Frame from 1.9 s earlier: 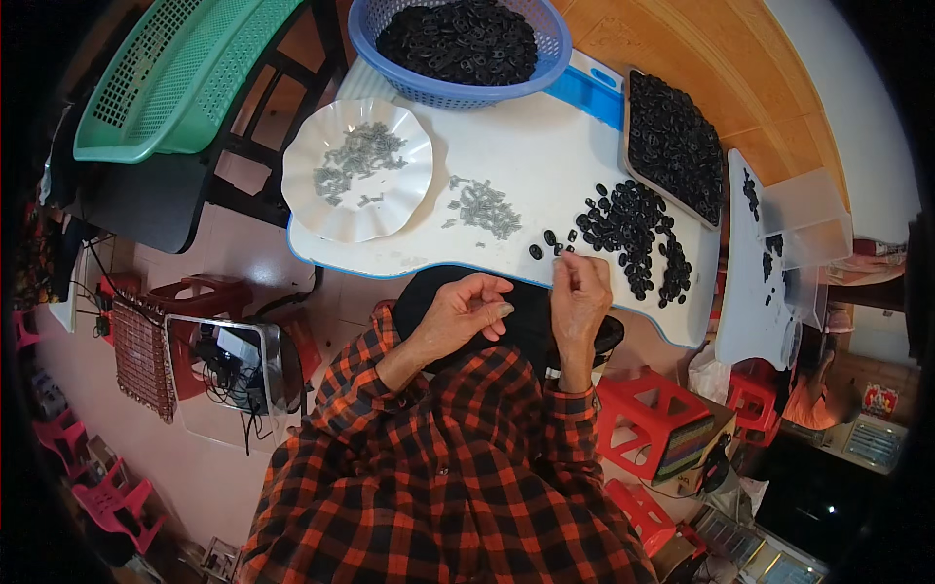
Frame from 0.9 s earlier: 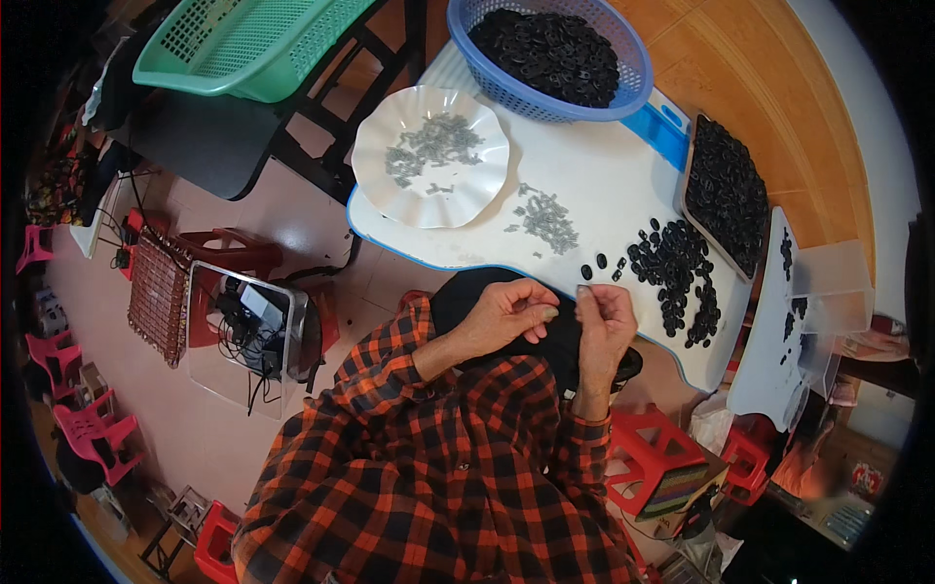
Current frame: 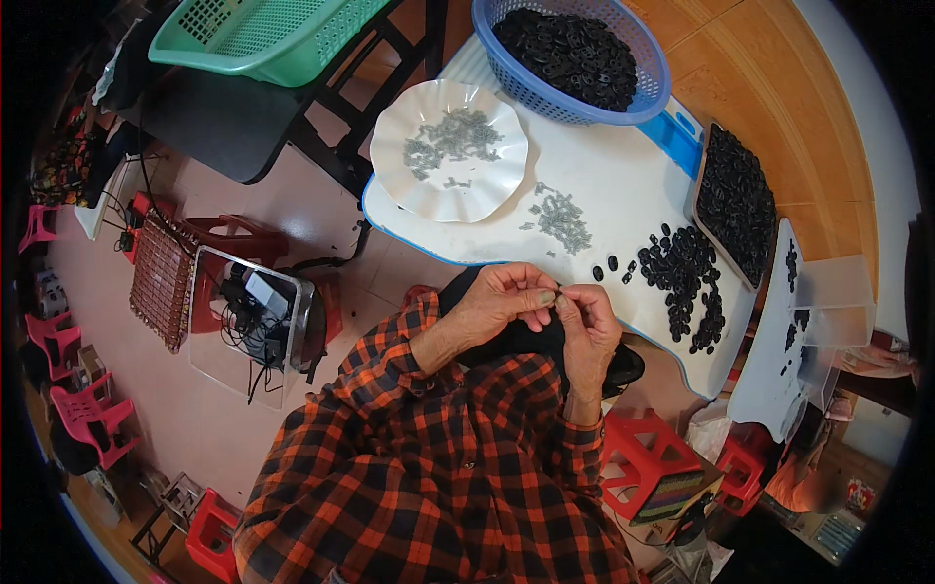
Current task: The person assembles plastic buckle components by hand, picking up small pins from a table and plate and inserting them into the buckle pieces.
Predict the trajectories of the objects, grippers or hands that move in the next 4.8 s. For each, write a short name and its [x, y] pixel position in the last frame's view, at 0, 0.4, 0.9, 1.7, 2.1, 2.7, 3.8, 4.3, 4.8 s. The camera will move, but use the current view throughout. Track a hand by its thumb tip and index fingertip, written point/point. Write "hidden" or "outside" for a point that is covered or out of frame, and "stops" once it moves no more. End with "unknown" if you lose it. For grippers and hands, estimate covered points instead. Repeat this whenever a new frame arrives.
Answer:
left hand: [547, 293]/[556, 289] [541, 287]/[548, 285] [541, 284]/[544, 288] [427, 189]/[417, 164] [432, 203]/[436, 188] [449, 206]/[460, 192] [516, 257]/[526, 242] [522, 252]/[527, 243] [532, 240]/[535, 230]

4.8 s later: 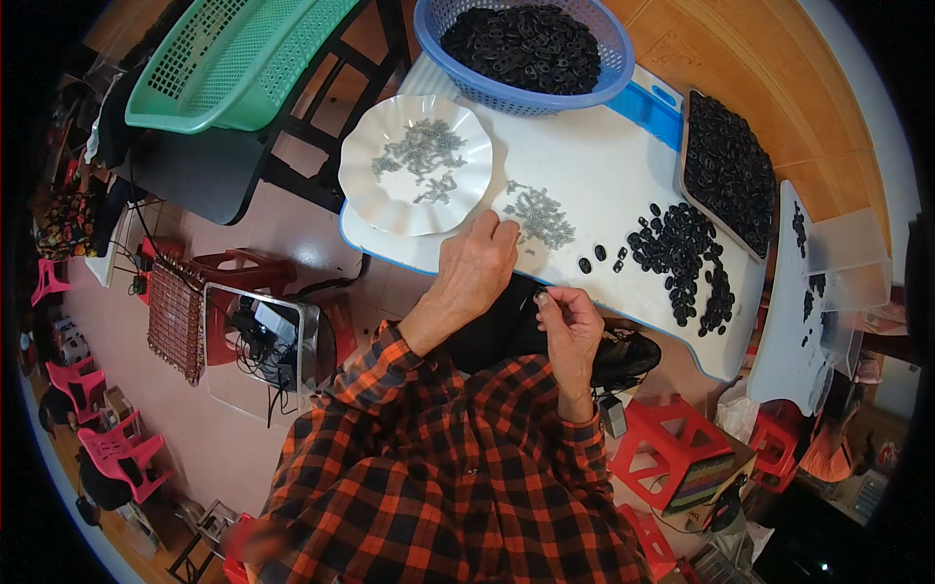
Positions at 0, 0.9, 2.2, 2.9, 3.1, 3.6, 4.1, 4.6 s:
small black buckle insert: [541, 291] [543, 293] [573, 282] [563, 286] [565, 288] stops
left hand: [512, 241]/[513, 230] [513, 237]/[514, 230] [560, 299]/[567, 295] [544, 279]/[557, 285] [544, 280]/[559, 285] [545, 285]/[559, 288] [546, 284]/[556, 291] [550, 292]/[552, 299]
right hand: [544, 297]/[546, 293] [547, 299]/[549, 294] [579, 292]/[579, 287] [569, 298]/[574, 283] [569, 299]/[572, 285] [571, 300]/[573, 287] [568, 302]/[570, 293] [566, 306]/[572, 299]

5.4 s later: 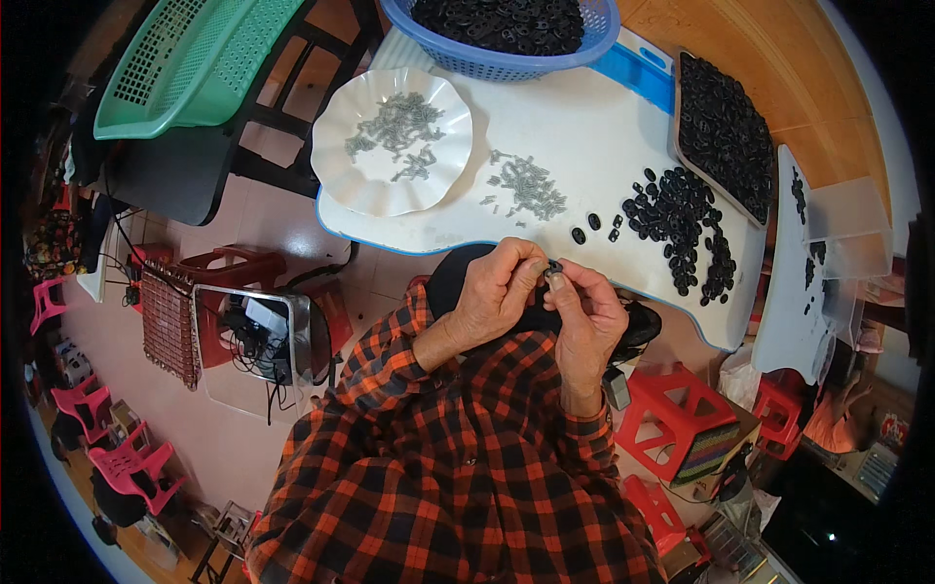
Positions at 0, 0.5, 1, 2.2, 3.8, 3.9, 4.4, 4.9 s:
small black buckle insert: [554, 267] [553, 267] [551, 269] [548, 268] [602, 271] stops
left hand: [539, 263]/[537, 261] [540, 263]/[536, 261] [541, 265]/[536, 265] [539, 256]/[534, 258] [570, 265]/[565, 260] [571, 260]/[570, 252] [576, 248]/[573, 234] [575, 254]/[577, 242]
right hand: [561, 279]/[562, 264] [557, 280]/[562, 267] [553, 280]/[559, 270] [550, 281]/[555, 271] [601, 277]/[605, 269] [611, 277]/[614, 270] stops

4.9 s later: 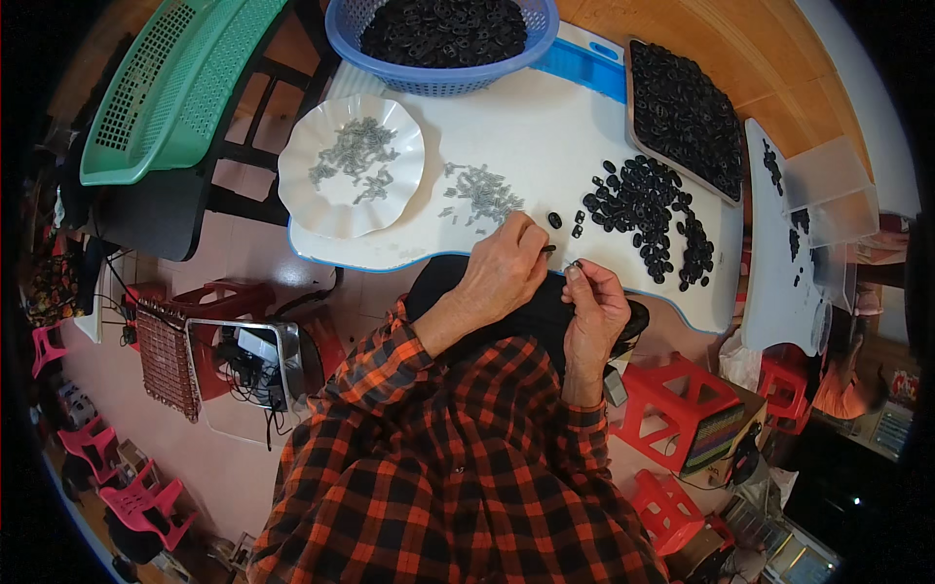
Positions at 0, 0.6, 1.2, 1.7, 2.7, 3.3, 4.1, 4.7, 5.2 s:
small black buckle insert: [573, 266] [565, 265] [566, 267] [556, 266] [545, 265] [540, 271] [537, 272] stops
black oval buckle shell: [548, 250] [548, 277] [542, 275] [539, 277] [527, 270] stops
left hand: [539, 254]/[540, 242] [538, 285]/[543, 275] [534, 283]/[549, 262] [533, 290]/[545, 266] [529, 283]/[535, 255] [521, 281]/[531, 253] [519, 284]/[531, 255] stops
right hand: [575, 271]/[580, 264] [568, 273]/[574, 265] [569, 274]/[574, 267] [558, 274]/[564, 265] [549, 272]/[552, 264] [548, 280]/[552, 269] [543, 281]/[547, 269] [537, 282]/[541, 271] [535, 283]/[540, 272]

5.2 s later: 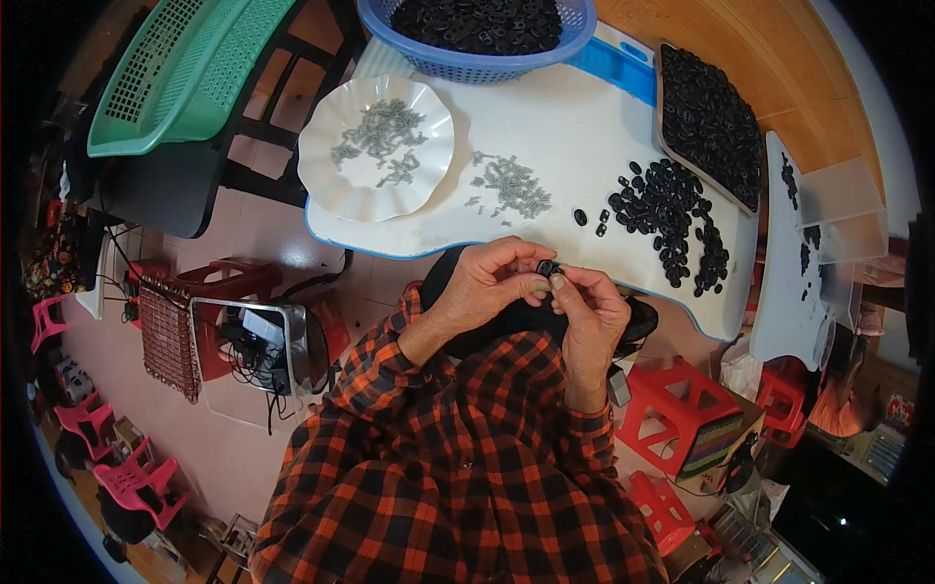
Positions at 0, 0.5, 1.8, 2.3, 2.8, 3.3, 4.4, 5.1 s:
black oval buckle shell: [545, 269] [546, 269] [542, 272] [542, 278] [543, 286] [541, 297] [537, 247] hidden
left hand: [539, 279]/[551, 256] [541, 282]/[554, 259] [537, 282]/[550, 262] [538, 288]/[549, 266] [538, 296]/[549, 279] [536, 306]/[548, 289] [532, 267]/[536, 234] [532, 268]/[536, 248]

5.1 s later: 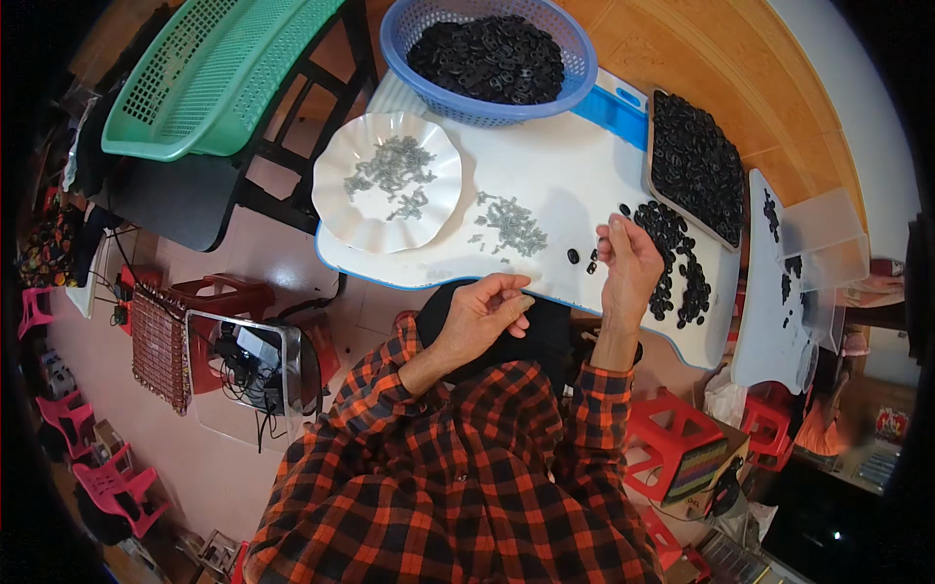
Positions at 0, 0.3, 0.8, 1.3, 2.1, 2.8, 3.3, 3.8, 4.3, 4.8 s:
black oval buckle shell: [573, 255] [573, 255] [557, 252] [551, 246] [550, 256] [515, 299] stops
small black buckle insert: [595, 254] [595, 254] [564, 258] hidden hidden [556, 254] stops
small black buckle insert: [592, 267] [592, 267] [561, 270] hidden hidden [560, 269] stops
left hand: [526, 301]/[529, 283] [523, 302]/[528, 283] [523, 304]/[527, 286] [521, 304]/[528, 287] [517, 300]/[523, 285] [507, 290]/[517, 283] [505, 300]/[515, 283] stops
right hand: [618, 223]/[612, 217] [599, 273]/[599, 269] [574, 273]/[577, 259] [562, 259]/[567, 243] [555, 268]/[560, 262] [571, 282]/[575, 273] [541, 266]/[540, 255] [541, 267]/[542, 259] [551, 278]/[552, 270] [762, 457]/[660, 496]

